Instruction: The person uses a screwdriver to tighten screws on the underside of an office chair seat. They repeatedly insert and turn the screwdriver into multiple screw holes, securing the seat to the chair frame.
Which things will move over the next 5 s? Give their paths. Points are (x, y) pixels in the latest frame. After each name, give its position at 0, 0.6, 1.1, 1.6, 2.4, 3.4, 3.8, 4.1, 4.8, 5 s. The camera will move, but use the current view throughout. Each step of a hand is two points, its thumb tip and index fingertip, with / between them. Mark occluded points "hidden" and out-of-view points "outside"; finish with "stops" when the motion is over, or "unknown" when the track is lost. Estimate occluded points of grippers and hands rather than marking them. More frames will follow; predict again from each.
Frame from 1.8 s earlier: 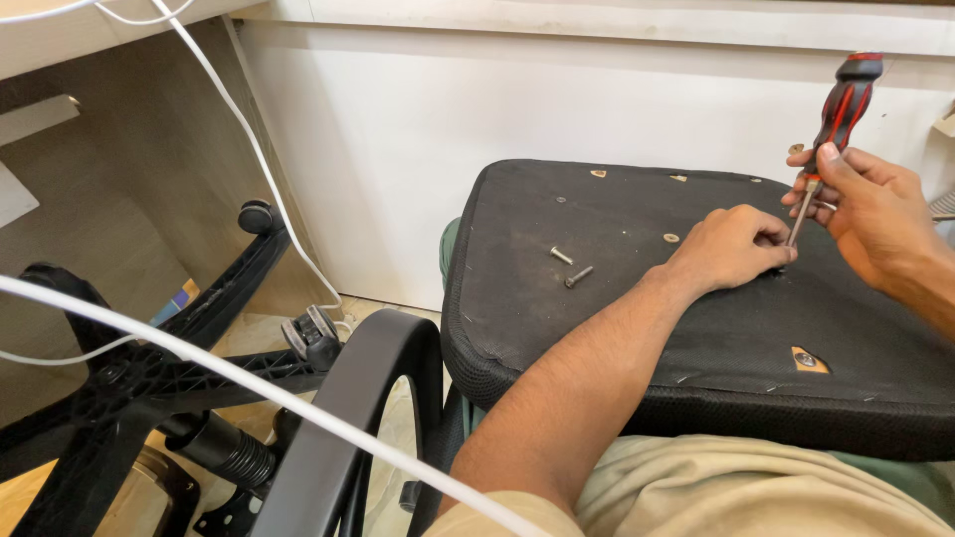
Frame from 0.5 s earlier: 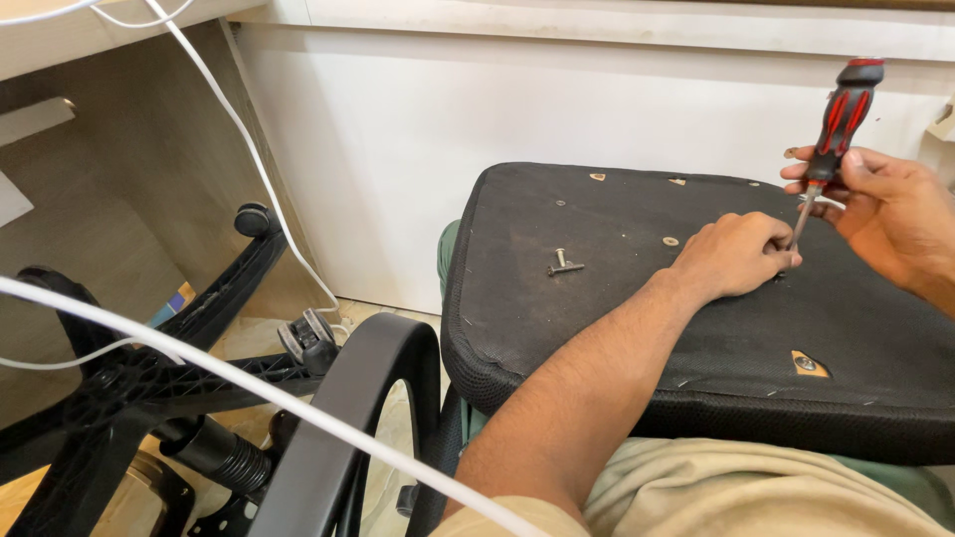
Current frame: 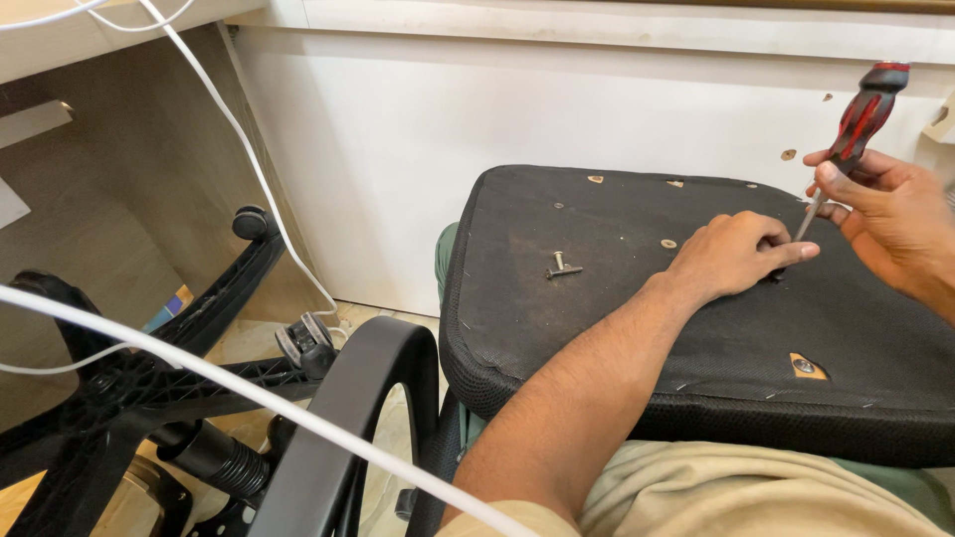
red and black screwdriver: (846, 152) (834, 154) (824, 150) (792, 155) (768, 153) (811, 148) (802, 146) (794, 147) (812, 148) (800, 143)
small dark-headed screw: (777, 276) (777, 276) (778, 275) (777, 275) (759, 274) hidden hidden (746, 273) hidden hidden
left hand: (814, 256)/(782, 267) (801, 244)/(783, 258) (811, 248)/(778, 252) (794, 245)/(773, 254) (765, 243)/(753, 252) (767, 257)/(756, 256) (766, 257)/(752, 253) (758, 254)/(750, 257) (765, 258)/(752, 254) (767, 257)/(752, 255)
right hand: (822, 171)/(813, 164) (849, 155)/(801, 162) (817, 170)/(810, 167) (816, 171)/(784, 180) (777, 178)/(768, 171) (782, 168)/(790, 168) (775, 170)/(782, 165) (799, 150)/(785, 162) (782, 170)/(783, 166) (770, 173)/(774, 167)

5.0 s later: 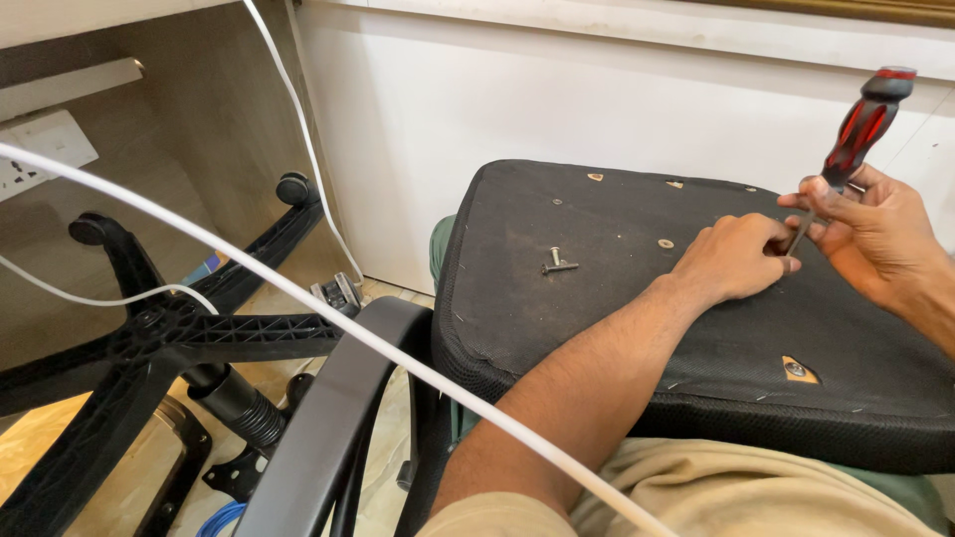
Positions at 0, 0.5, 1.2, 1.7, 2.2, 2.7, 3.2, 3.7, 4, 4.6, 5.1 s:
red and black screwdriver: (846, 155) (837, 158) (844, 156) (856, 158) (834, 157) (859, 160) (838, 159) (863, 162) (851, 160) (845, 157) (822, 154)
right hand: (811, 184)/(816, 178) (852, 161)/(809, 167) (835, 166)/(798, 164) (833, 169)/(827, 180) (848, 167)/(798, 167) (824, 191)/(843, 196) (847, 176)/(815, 169) (824, 189)/(823, 175) (868, 170)/(817, 172) (829, 180)/(819, 178) (821, 177)/(789, 179)

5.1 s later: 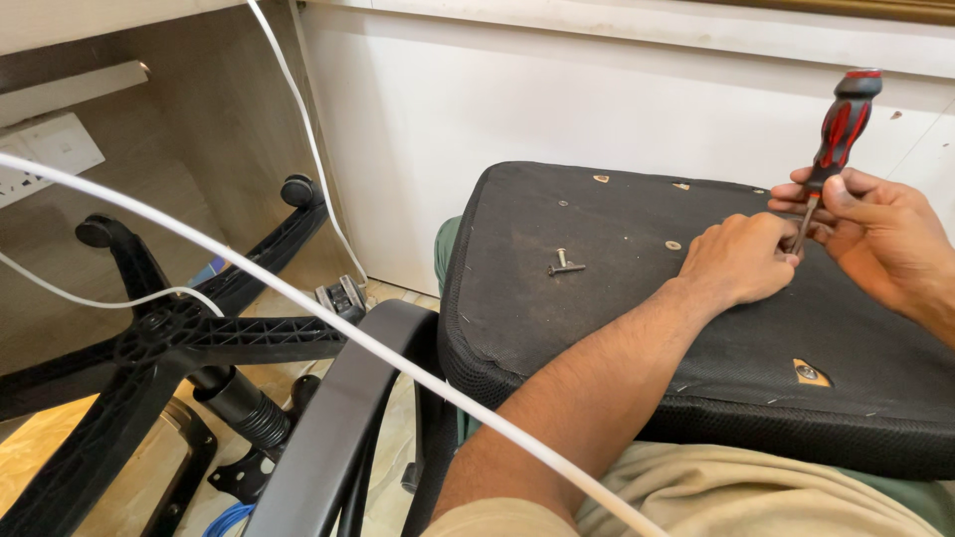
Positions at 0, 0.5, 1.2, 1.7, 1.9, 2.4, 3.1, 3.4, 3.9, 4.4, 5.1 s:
red and black screwdriver: (831, 155) (845, 158) (867, 162) (869, 162) (862, 157) (863, 161) (861, 160) (865, 161) (850, 159) (869, 163) (872, 163)
left hand: (790, 262)/(787, 266) (803, 268)/(788, 262) (814, 277)/(792, 264) (802, 270)/(800, 265) (798, 270)/(794, 261) (814, 276)/(796, 258) (808, 271)/(797, 265) (817, 272)/(791, 263) (804, 267)/(787, 269) (813, 269)/(794, 260) (801, 268)/(797, 266)
right hand: (830, 179)/(797, 181) (824, 186)/(814, 184) (827, 192)/(833, 192) (853, 182)/(818, 177) (838, 187)/(814, 177) (829, 191)/(820, 184) (831, 189)/(835, 194) (828, 193)/(840, 192) (842, 188)/(814, 185) (834, 193)/(834, 183) (833, 194)/(832, 191)

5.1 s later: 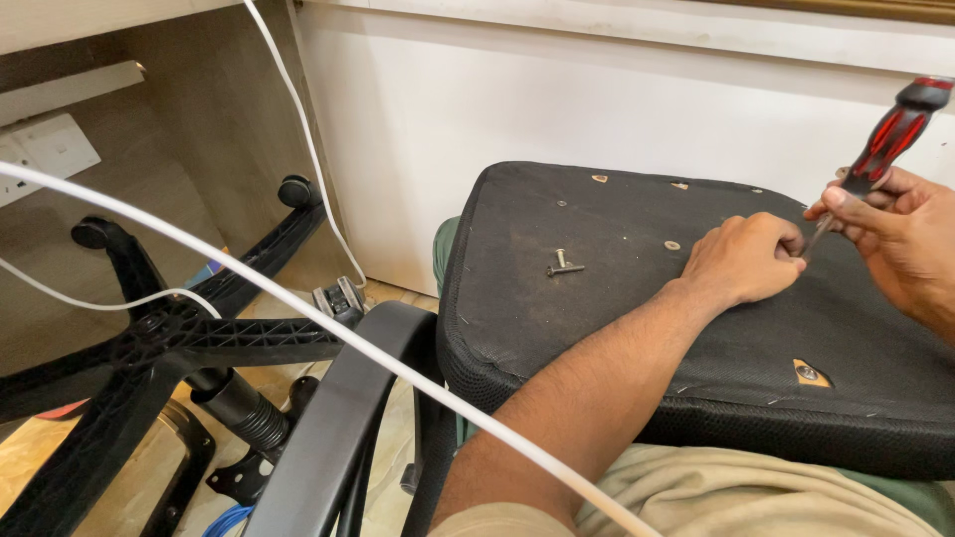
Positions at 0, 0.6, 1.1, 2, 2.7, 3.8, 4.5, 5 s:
left hand: (802, 268)/(798, 266) (808, 267)/(793, 267) (815, 269)/(796, 266) (808, 267)/(801, 257) (814, 265)/(799, 261) (821, 267)/(801, 260) (812, 267)/(792, 269) (810, 263)/(789, 274)
right hand: (834, 194)/(833, 190) (859, 181)/(821, 184) (824, 200)/(838, 195) (829, 195)/(826, 191) (851, 187)/(805, 188) (830, 203)/(843, 200) (844, 195)/(815, 187) (830, 199)/(834, 194)

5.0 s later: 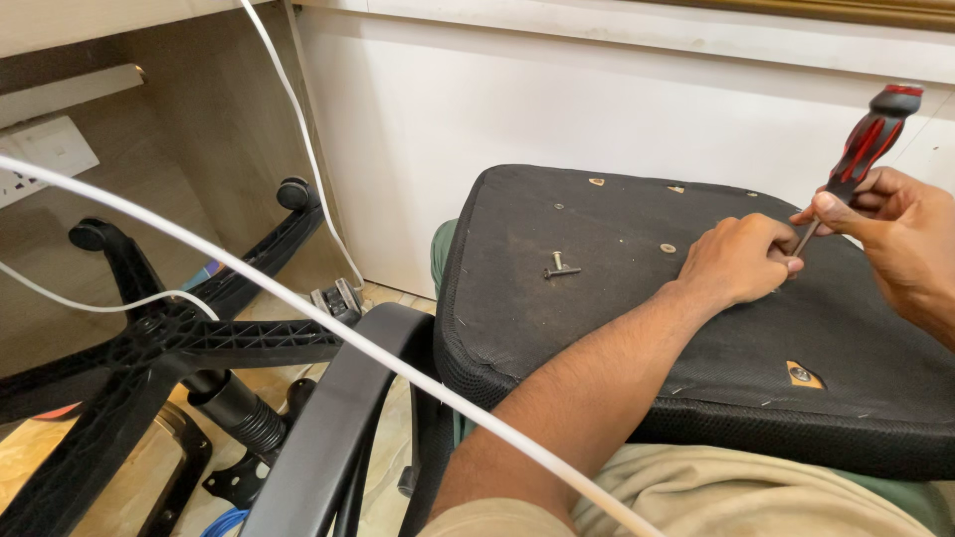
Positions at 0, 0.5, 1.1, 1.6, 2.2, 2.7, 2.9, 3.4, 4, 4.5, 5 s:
right hand: (822, 203)/(826, 197) (850, 183)/(819, 179) (836, 193)/(833, 184) (839, 193)/(809, 184) (817, 199)/(812, 190) (833, 185)/(803, 178) (837, 185)/(803, 176) (821, 189)/(804, 184) (827, 199)/(809, 187) (825, 186)/(814, 189) (830, 193)/(809, 190)

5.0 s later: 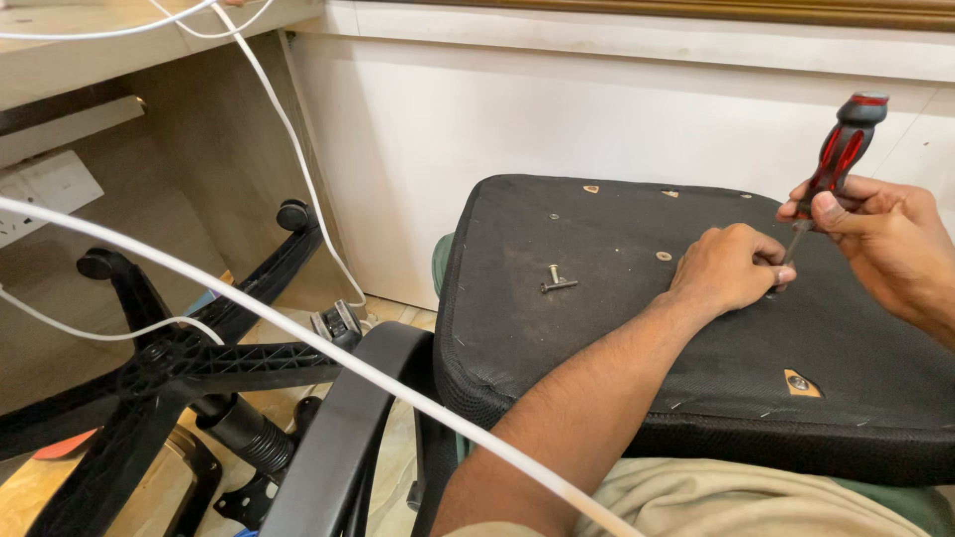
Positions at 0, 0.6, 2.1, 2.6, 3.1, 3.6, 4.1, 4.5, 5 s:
red and black screwdriver: (828, 176) (830, 171) (823, 197) (845, 163) (858, 155) (836, 138) (834, 139) (824, 144) (820, 134)
short silver screw: (554, 273) (554, 273) (571, 270) (667, 235) (713, 207) stops
left hand: (797, 275)/(786, 281) (790, 266)/(788, 275) (567, 253)/(573, 253) (668, 214)/(668, 216) (717, 211)/(712, 205) (719, 210)/(721, 204) (717, 213)/(722, 202) (709, 207)/(718, 198) (709, 210)/(716, 201)
right hand: (819, 197)/(798, 195) (811, 202)/(804, 193) (793, 196)/(785, 204) (814, 164)/(810, 174) (831, 156)/(831, 161) (805, 144)/(803, 145) (806, 147)/(801, 147) (797, 152)/(794, 152) (791, 143)/(795, 143)

